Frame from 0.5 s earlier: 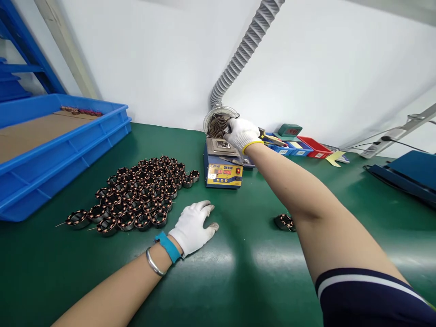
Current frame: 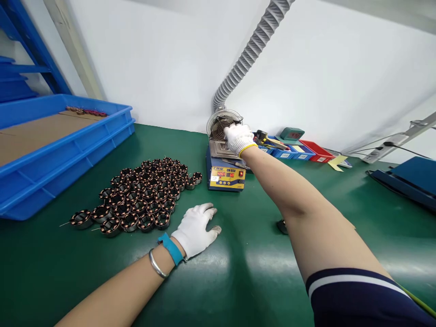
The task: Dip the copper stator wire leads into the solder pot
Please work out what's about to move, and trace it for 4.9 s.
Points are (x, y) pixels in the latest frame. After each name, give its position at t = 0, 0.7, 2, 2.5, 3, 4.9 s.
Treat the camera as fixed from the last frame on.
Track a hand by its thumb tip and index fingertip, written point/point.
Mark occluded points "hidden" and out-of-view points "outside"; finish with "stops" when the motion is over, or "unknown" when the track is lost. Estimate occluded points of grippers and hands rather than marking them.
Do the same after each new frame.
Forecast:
black copper-wound stator: (228, 132) (199, 198) (233, 135) (236, 135) (309, 201) (319, 234)
left hand: (217, 227)/(216, 211) (202, 206)/(189, 186) (203, 206)/(195, 188) (203, 206)/(194, 187) (207, 207)/(198, 186) (211, 212)/(204, 197)

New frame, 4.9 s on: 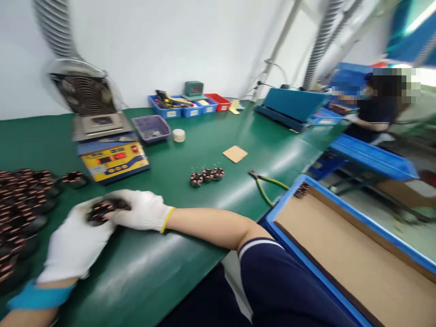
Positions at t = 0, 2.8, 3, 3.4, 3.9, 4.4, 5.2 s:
black copper-wound stator: (101, 212) (109, 210) (122, 194) (128, 108) (107, 100) (105, 99) (98, 212)
right hand: (101, 219)/(103, 198) (108, 223)/(100, 198) (118, 201)/(120, 179) (123, 110)/(126, 97) (110, 114)/(107, 100) (101, 110)/(101, 92) (85, 206)/(99, 208)

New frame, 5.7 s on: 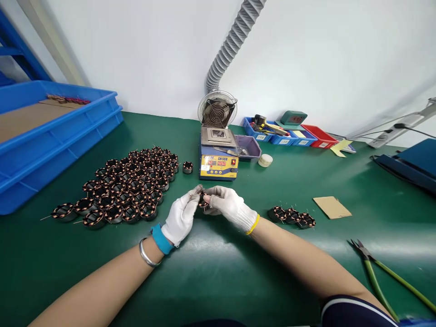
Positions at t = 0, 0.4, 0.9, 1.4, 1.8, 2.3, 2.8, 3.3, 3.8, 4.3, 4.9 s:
black copper-wound stator: (204, 200) (202, 196) (216, 172) (230, 134) (230, 130) (225, 111) (224, 113) (232, 125) (229, 129) (239, 143) (260, 179)
left hand: (198, 196)/(202, 188) (206, 201)/(201, 183) (212, 206)/(203, 185) (213, 209)/(205, 188) (213, 210)/(207, 190) (214, 210)/(208, 190) (213, 209)/(208, 190) (212, 209)/(209, 192) (212, 209)/(207, 192) (204, 197)/(197, 182) (199, 175)/(189, 170)
right hand: (202, 196)/(203, 195) (201, 195)/(206, 194) (215, 174)/(218, 166) (236, 142)/(231, 122) (236, 139)/(231, 120) (226, 121)/(222, 122) (226, 122)/(222, 120) (228, 128)/(231, 125) (226, 129)/(229, 127) (241, 141)/(237, 141) (260, 195)/(256, 184)

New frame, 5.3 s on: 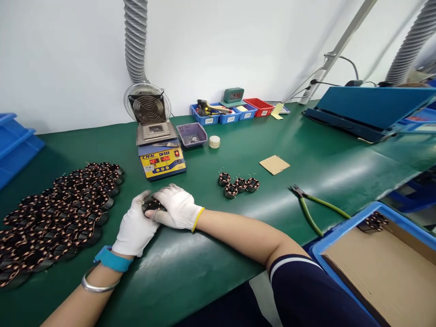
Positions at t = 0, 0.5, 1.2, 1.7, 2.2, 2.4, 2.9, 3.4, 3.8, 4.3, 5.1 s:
black copper-wound stator: (152, 205) (153, 206) (153, 208) (152, 209) (151, 209) (152, 209) (152, 206) (155, 199) (156, 198) (154, 199) (157, 111)
left hand: (156, 210)/(148, 193) (160, 213)/(159, 198) (165, 211)/(157, 205) (164, 212)/(153, 209) (163, 211)/(152, 209) (164, 210)/(151, 208) (156, 208)/(155, 190) (152, 212)/(153, 215) (145, 202)/(143, 208) (153, 205)/(150, 216) (168, 206)/(167, 199)
right hand: (146, 217)/(153, 200) (160, 217)/(158, 197) (163, 209)/(152, 204) (165, 208)/(158, 207) (163, 207)/(161, 208) (173, 192)/(173, 195) (155, 210)/(152, 195) (160, 204)/(159, 188) (159, 204)/(159, 189) (157, 202)/(160, 190) (156, 115)/(162, 109)

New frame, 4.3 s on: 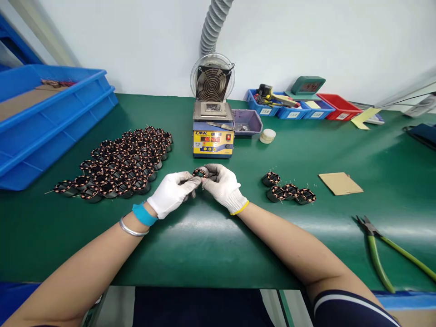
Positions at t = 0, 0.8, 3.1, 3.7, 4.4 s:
black copper-wound stator: (200, 174) (221, 86) (185, 151) (203, 139) (221, 101)
left hand: (202, 180)/(193, 188) (207, 186)/(206, 179) (198, 171)/(183, 155) (203, 177)/(189, 156) (205, 181)/(197, 160)
right hand: (199, 178)/(203, 168) (220, 90)/(226, 85) (188, 148)/(193, 138) (202, 140)/(203, 133) (219, 107)/(224, 100)

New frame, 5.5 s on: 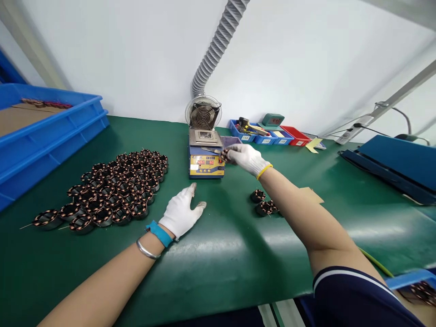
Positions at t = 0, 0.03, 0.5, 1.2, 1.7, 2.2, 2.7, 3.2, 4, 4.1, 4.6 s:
black copper-wound stator: (225, 154) (227, 161) (243, 175) (267, 197) (267, 197) (267, 197) (267, 197) (267, 197) (267, 197) hidden hidden
black copper-wound stator: hidden hidden hidden (190, 203) (188, 197) (193, 195) (196, 194) (196, 192) (213, 153) (218, 133) (214, 116)
left hand: (203, 202)/(196, 184) (202, 202)/(195, 185) (164, 187)/(153, 184) (192, 204)/(186, 199) (195, 200)/(191, 189) (194, 202)/(194, 199) (174, 178)/(175, 192) (176, 183)/(173, 192) (209, 206)/(202, 196) (211, 210)/(203, 195) (208, 208)/(203, 196)
right hand: (228, 154)/(224, 154) (230, 160)/(226, 162) (253, 187)/(251, 182) (197, 197)/(191, 195) (192, 202)/(191, 189) (194, 199)/(196, 186) (194, 197)/(198, 186) (194, 196)/(197, 186) (212, 153)/(216, 147) (214, 137)/(219, 131) (212, 132)/(211, 123)

